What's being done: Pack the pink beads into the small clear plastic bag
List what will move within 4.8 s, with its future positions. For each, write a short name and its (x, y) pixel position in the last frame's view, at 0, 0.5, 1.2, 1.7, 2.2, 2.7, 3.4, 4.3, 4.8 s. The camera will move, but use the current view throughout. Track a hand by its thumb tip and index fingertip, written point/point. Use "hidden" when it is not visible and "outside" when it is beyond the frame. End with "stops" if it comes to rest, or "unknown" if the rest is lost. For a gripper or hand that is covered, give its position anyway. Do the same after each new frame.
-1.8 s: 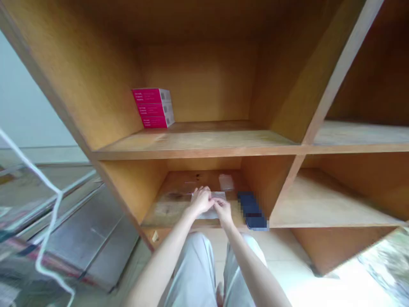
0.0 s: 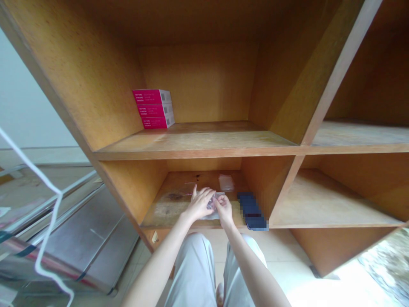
small clear plastic bag: (212, 201) (210, 200) (209, 200) (210, 200) (207, 202) (194, 203) stops
left hand: (214, 209)/(217, 194) (213, 205)/(215, 190) (212, 204)/(214, 190) (213, 206)/(215, 195) (210, 205)/(211, 197) (199, 203)/(195, 195) (199, 205)/(194, 197) stops
right hand: (215, 199)/(218, 201) (212, 201)/(211, 203) (212, 201)/(211, 204) (214, 200)/(211, 197) (217, 198)/(211, 202) (217, 199)/(214, 200) (219, 195)/(217, 193) (209, 195)/(206, 195) (198, 203)/(200, 208)

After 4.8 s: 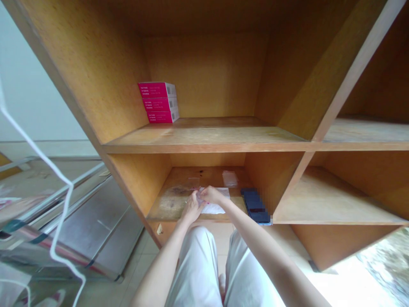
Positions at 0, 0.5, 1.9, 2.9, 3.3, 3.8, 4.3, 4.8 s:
right hand: (203, 197)/(204, 202) (204, 197)/(203, 202) (222, 196)/(221, 196) (202, 195)/(204, 202) (206, 191)/(204, 196) (222, 195)/(218, 195) (223, 196)/(218, 196) (211, 189)/(209, 189)

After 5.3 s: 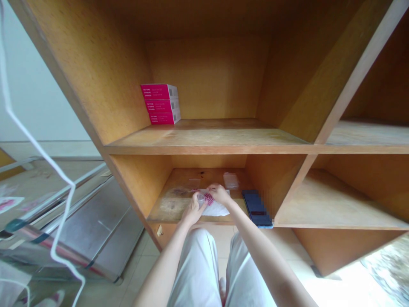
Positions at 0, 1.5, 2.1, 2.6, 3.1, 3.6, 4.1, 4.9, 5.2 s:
right hand: (209, 190)/(207, 192) (208, 189)/(205, 192) (222, 198)/(221, 199) (218, 194)/(217, 196) (204, 193)/(202, 197) (221, 197)/(217, 196) (208, 192)/(206, 192) (221, 197)/(216, 197) (219, 196)/(217, 197)

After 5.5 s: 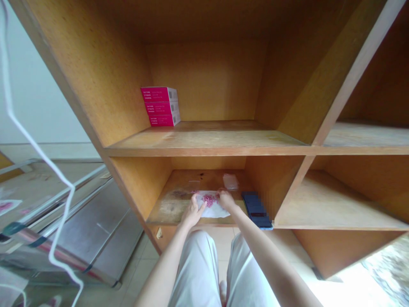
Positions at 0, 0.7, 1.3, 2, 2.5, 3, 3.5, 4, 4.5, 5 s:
small clear plastic bag: (199, 200) (199, 202) (199, 200) (207, 196) (212, 202) (212, 206) (210, 208) stops
left hand: (205, 203)/(198, 194) (204, 204)/(198, 194) (201, 203)/(197, 192) (195, 196)/(189, 190) (192, 195)/(192, 194) (208, 195)/(208, 195) (206, 200)/(206, 201) (204, 200)/(204, 201) (204, 200)/(204, 202) (205, 201)/(207, 204)
right hand: (220, 196)/(217, 197) (202, 196)/(202, 204) (199, 203)/(201, 205) (214, 192)/(212, 191) (220, 197)/(219, 193) (218, 198)/(218, 195) (216, 199)/(217, 201) (216, 199)/(217, 203) stops

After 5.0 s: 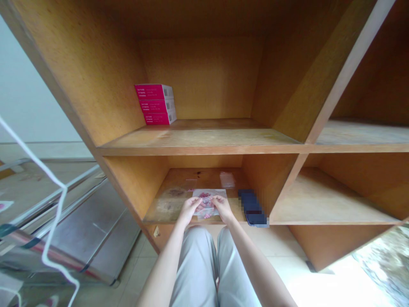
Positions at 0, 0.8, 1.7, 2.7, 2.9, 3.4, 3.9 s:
right hand: (211, 198)/(211, 202) (210, 200)/(209, 202) (208, 202)/(207, 202) (207, 204)/(208, 204) (207, 205)/(208, 204) (208, 203)/(209, 204) (211, 199)/(210, 201)

